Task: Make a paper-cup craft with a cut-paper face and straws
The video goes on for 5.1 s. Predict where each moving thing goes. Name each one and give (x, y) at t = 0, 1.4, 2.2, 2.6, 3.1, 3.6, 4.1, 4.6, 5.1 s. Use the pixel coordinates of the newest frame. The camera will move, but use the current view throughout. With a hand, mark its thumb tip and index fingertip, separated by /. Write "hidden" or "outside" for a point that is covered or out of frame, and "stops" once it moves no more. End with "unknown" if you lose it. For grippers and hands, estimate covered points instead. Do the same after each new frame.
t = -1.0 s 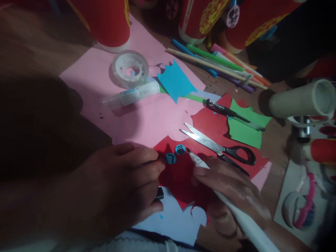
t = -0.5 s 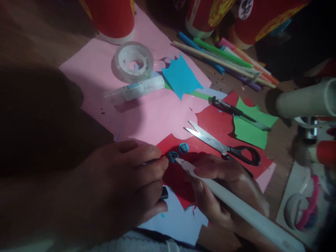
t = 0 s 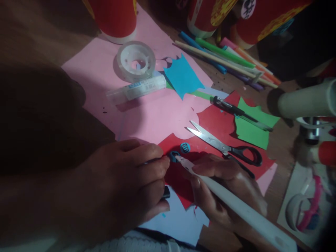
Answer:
white marker: (236, 204) (238, 214) (241, 216) (247, 219) (249, 186) (239, 179) (233, 182) (234, 184) (231, 184)
left hand: (165, 196)/(156, 190) (168, 200)/(158, 187) (170, 196)/(159, 189) (171, 198)/(157, 191) (175, 206)/(158, 189) (168, 200)/(163, 193) (171, 206)/(158, 195) (170, 209)/(158, 193) (167, 205)/(156, 190)
right hand: (194, 177)/(195, 177) (193, 182)/(195, 187) (197, 183)/(200, 188) (201, 182)/(205, 185) (210, 172)/(225, 163) (203, 171)/(206, 173) (196, 171)/(200, 175) stops

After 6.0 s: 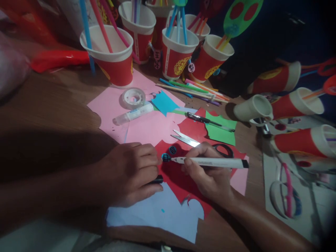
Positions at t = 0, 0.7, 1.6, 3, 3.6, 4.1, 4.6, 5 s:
white marker: (210, 162) (206, 167) (208, 163) (206, 166) (210, 161) (204, 165) stops

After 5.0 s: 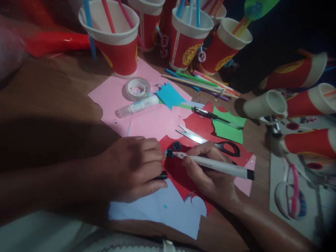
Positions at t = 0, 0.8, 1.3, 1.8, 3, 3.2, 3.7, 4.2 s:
white marker: (213, 165) (226, 158) (239, 157) (161, 236) (260, 163) (254, 166) (241, 169) (231, 168)
black marker cap: (162, 175) (162, 174) (152, 160) (153, 136) (178, 136) (181, 141) (178, 146) (175, 148)
left hand: (165, 182)/(157, 176) (166, 180)/(158, 177) (155, 166)/(164, 165) (157, 142)/(165, 140) (184, 140)/(187, 137) (183, 145)/(186, 140) (182, 153)/(186, 145) (181, 154)/(183, 148)
right hand: (186, 159)/(190, 161) (198, 154)/(202, 152) (221, 154)/(218, 150) outside/(171, 240) (289, 159)/(265, 161) (265, 160)/(249, 162) (250, 164)/(237, 166) (232, 170)/(223, 168)

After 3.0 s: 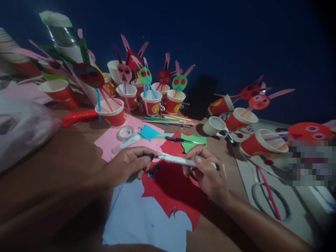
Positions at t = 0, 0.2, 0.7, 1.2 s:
white marker: (185, 162) (185, 164) (180, 168) (179, 170)
black marker cap: (149, 157) (152, 160) (152, 164) (151, 167)
left hand: (151, 159)/(156, 157) (152, 162)/(157, 160) (153, 168)/(159, 164) (152, 169)/(159, 167)
right hand: (194, 156)/(188, 160) (188, 159)/(183, 163) (183, 164)/(179, 167) (178, 171)/(176, 171)

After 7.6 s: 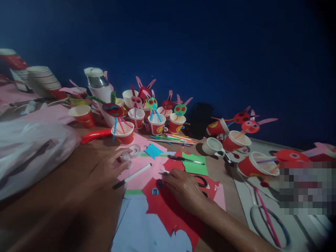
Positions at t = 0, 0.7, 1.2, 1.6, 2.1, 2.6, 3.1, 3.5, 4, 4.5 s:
clear glue bottle: (125, 158) (128, 159) (129, 161) (129, 161) (129, 162) (128, 161) (129, 163) (129, 160) (150, 149) (162, 141)
left hand: (129, 162)/(132, 152) (131, 163)/(134, 153) (133, 164)/(137, 158) (133, 164)/(136, 159) (132, 166)/(136, 160) (133, 166)/(136, 160) (134, 166)/(137, 161) (135, 165)/(137, 160) (151, 153)/(155, 150) (164, 147)/(165, 145)
right hand: (168, 180)/(164, 182) (164, 181)/(161, 183) (164, 185)/(161, 184) (165, 183)/(162, 184) (162, 182)/(160, 182) (163, 177)/(162, 181) (160, 179)/(159, 180) (161, 177)/(160, 180) (164, 180)/(159, 183) (164, 183)/(161, 188)

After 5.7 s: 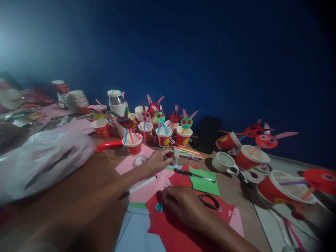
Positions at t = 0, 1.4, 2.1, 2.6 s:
red paper cup with dark red face and straws: (133, 144) (135, 146) (138, 173) (127, 154)
left hand: (172, 160)/(176, 155) (133, 148)/(137, 144) (133, 168)/(134, 167) (120, 160)/(121, 159)
right hand: (167, 198)/(164, 205) (170, 193)/(167, 196) (172, 191)/(168, 194) (171, 189)/(167, 190)

